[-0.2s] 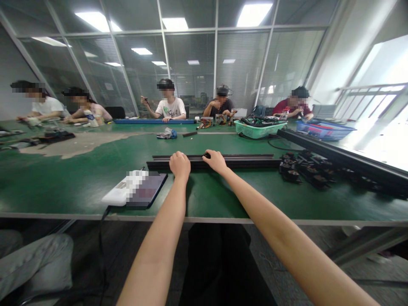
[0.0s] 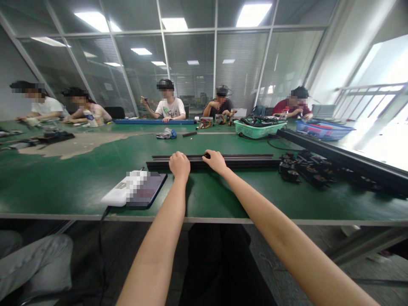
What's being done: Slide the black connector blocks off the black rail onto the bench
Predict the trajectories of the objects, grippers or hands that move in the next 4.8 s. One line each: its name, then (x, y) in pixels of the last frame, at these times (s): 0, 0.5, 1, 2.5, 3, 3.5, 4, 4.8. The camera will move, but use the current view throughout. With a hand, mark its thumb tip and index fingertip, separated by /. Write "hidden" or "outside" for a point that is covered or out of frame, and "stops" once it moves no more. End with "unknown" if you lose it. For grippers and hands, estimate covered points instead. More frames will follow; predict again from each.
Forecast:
small black connector block: (208, 156) (209, 156) (209, 155) (211, 155) (214, 155) stops
right hand: (203, 157)/(203, 156) (204, 157)/(204, 156) (205, 157)/(204, 156) (207, 157)/(207, 156) (210, 157)/(209, 157) (211, 157)/(210, 157) (212, 157)/(210, 156) (213, 156)/(212, 153)

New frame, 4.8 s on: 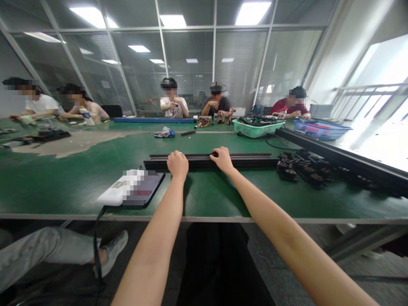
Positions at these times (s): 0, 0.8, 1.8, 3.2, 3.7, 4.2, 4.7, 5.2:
small black connector block: (215, 154) (218, 154) (220, 154) (221, 154) (222, 154) stops
right hand: (211, 155)/(210, 152) (213, 155)/(211, 154) (217, 155)/(214, 154) (220, 155)/(216, 154) (220, 155)/(217, 154) (221, 155)/(218, 153) stops

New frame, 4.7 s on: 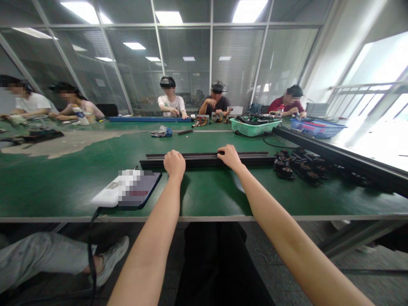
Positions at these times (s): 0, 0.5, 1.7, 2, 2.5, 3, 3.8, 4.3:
small black connector block: (221, 153) (222, 152) (224, 152) (225, 152) (226, 151) (227, 151) (228, 151) (230, 153)
right hand: (219, 154)/(216, 152) (220, 154)/(217, 152) (222, 154)/(220, 152) (223, 154)/(221, 152) (224, 154)/(222, 153) stops

